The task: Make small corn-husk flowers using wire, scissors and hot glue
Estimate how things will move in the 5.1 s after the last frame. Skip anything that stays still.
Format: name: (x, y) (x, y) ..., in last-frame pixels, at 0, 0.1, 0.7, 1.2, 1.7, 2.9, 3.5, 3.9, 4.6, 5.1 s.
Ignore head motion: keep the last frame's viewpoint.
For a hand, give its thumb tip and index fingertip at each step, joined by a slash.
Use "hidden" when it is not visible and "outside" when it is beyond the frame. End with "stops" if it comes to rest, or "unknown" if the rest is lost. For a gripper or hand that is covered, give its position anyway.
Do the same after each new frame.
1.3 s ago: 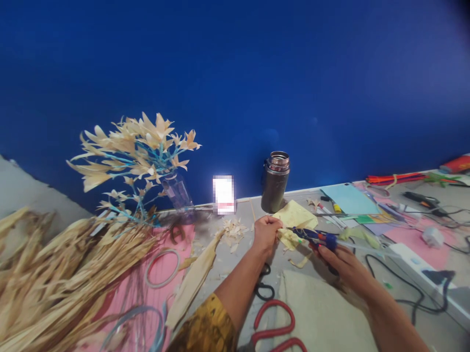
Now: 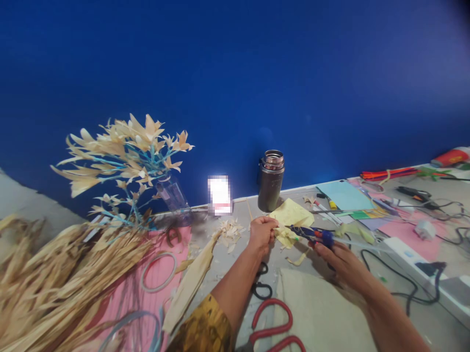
blue hot glue gun: (316, 235) (316, 235) (313, 238) (344, 265) stops
small corn-husk flower: (279, 228) (279, 228) (279, 226) (289, 228) (291, 238) (284, 238) (285, 238) (285, 239) stops
left hand: (282, 221)/(274, 223) (282, 221)/(274, 223) (282, 219)/(274, 222) (290, 226)/(287, 226) (287, 236)/(290, 239) (283, 243)/(282, 241) (281, 244)/(283, 249) (283, 245)/(282, 242) (280, 244)/(280, 248) (278, 244)/(280, 249)
right hand: (314, 243)/(306, 250) (314, 243)/(306, 251) (312, 247)/(304, 246) (316, 235)/(309, 238) (293, 240)/(299, 245) (289, 236)/(289, 242) (289, 238)/(290, 243) (290, 237)/(291, 242) (287, 238)/(288, 241) (290, 237)/(286, 238)

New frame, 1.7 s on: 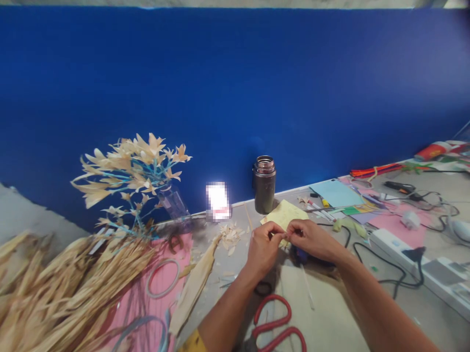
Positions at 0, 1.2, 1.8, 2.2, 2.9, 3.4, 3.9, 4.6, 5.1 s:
small corn-husk flower: (285, 236) (277, 236) (279, 236) (279, 237) (278, 238) (277, 239) (277, 238) (270, 237) (274, 238)
left hand: (281, 234)/(284, 237) (277, 241)/(276, 239) (276, 242)/(278, 246) (277, 243)/(277, 240) (275, 242)/(275, 245) (273, 242)/(275, 247) (273, 242)/(275, 247) (269, 238)/(270, 241) (271, 241)/(272, 245)
right hand: (286, 238)/(292, 242) (281, 234)/(283, 239) (281, 235)/(284, 241) (282, 234)/(284, 239) (280, 235)/(282, 239) (283, 234)/(280, 236) (280, 238)/(279, 242) (282, 230)/(280, 235) (277, 238)/(278, 242)

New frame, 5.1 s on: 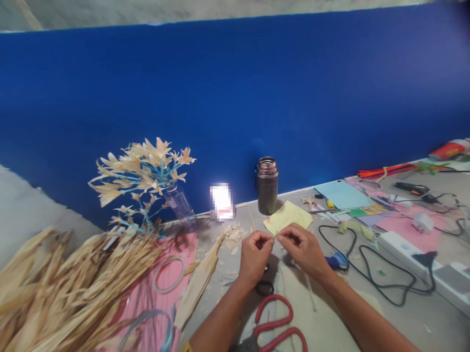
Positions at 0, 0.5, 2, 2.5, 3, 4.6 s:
blue hot glue gun: (333, 261) (333, 261) (333, 261) (333, 261) (333, 261) (309, 248)
small corn-husk flower: (275, 238) (272, 235) (202, 265) (227, 254) (253, 255) (265, 224)
small corn-husk petal: hidden hidden (234, 230) (239, 255) (258, 260) hidden
left hand: (272, 240)/(273, 244) (271, 237)/(272, 238) (201, 268)/(200, 277) (230, 251)/(227, 261) (254, 250)/(250, 259) (263, 223)/(263, 223)
right hand: (279, 237)/(280, 241) (282, 232)/(283, 239) (234, 233)/(235, 227) (248, 262)/(241, 261) (265, 260)/(259, 258) (323, 257)/(313, 244)

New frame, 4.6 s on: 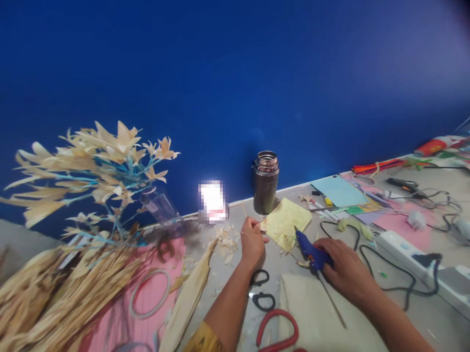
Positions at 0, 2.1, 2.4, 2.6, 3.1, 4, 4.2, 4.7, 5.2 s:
blue hot glue gun: (313, 254) (305, 242) (305, 243) (305, 244) (307, 254) (305, 260) (308, 260) (317, 249) (310, 254)
small corn-husk flower: (263, 227) (267, 223) (267, 223) (265, 220) (268, 228) (264, 234) (267, 228) (282, 233) (281, 230)
left hand: (260, 225)/(260, 226) (273, 223)/(265, 228) (274, 225)/(265, 229) (271, 221)/(264, 226) (274, 232)/(265, 236) (267, 230)/(261, 234) (270, 221)/(265, 226) (281, 225)/(276, 227) (284, 224)/(277, 228)
right hand: (326, 261)/(314, 247) (310, 261)/(299, 251) unknown

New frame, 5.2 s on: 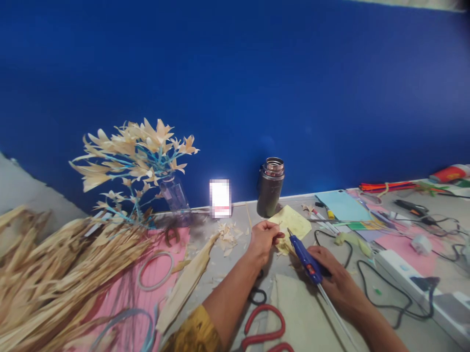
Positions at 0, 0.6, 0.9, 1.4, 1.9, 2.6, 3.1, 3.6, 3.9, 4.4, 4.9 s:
blue hot glue gun: (305, 257) (307, 258) (304, 261) (307, 261) (314, 270) (332, 293) stops
small corn-husk flower: (281, 232) (278, 227) (282, 227) (285, 223) (280, 251) (260, 261) (264, 260) (264, 263) (264, 265) (263, 273) (264, 274)
left hand: (284, 227)/(276, 229) (282, 224)/(275, 227) (285, 226)/(278, 229) (291, 225)/(281, 226) (281, 245)/(277, 246) (267, 268)/(262, 270) (269, 269)/(265, 270) (266, 266)/(262, 267) (265, 269)/(263, 272) (271, 281)/(265, 282) (270, 282)/(266, 280)
right hand: (310, 267)/(299, 261) (317, 270)/(303, 256) (316, 274)/(300, 259) (323, 274)/(305, 254) (293, 255)/(291, 260) (272, 260)/(275, 266) (272, 259)/(274, 266) (271, 265)/(269, 269) (271, 268)/(268, 272) (274, 273)/(271, 274) (273, 280)/(271, 283)

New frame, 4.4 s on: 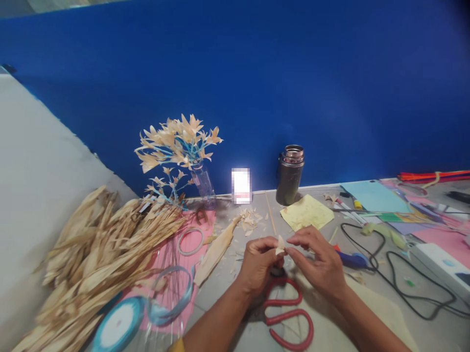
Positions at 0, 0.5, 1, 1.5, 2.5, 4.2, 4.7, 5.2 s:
small corn-husk flower: (281, 244) (281, 245) (283, 248) (284, 248) (282, 245) (231, 231) (240, 231) (277, 240)
small corn-husk petal: hidden hidden hidden hidden hidden (255, 211) (260, 221) (282, 248)
left hand: (288, 251)/(282, 253) (287, 252)/(284, 252) (285, 254)/(282, 254) (288, 253)/(282, 256) (287, 249)/(283, 255) (235, 239)/(231, 243) (242, 236)/(240, 242) (286, 248)/(274, 250)
right hand: (290, 245)/(288, 245) (289, 250)/(287, 252) (288, 252)/(286, 257) (293, 248)/(291, 254) (290, 245)/(287, 243) (254, 217)/(255, 211) (266, 224)/(259, 226) (290, 253)/(281, 252)

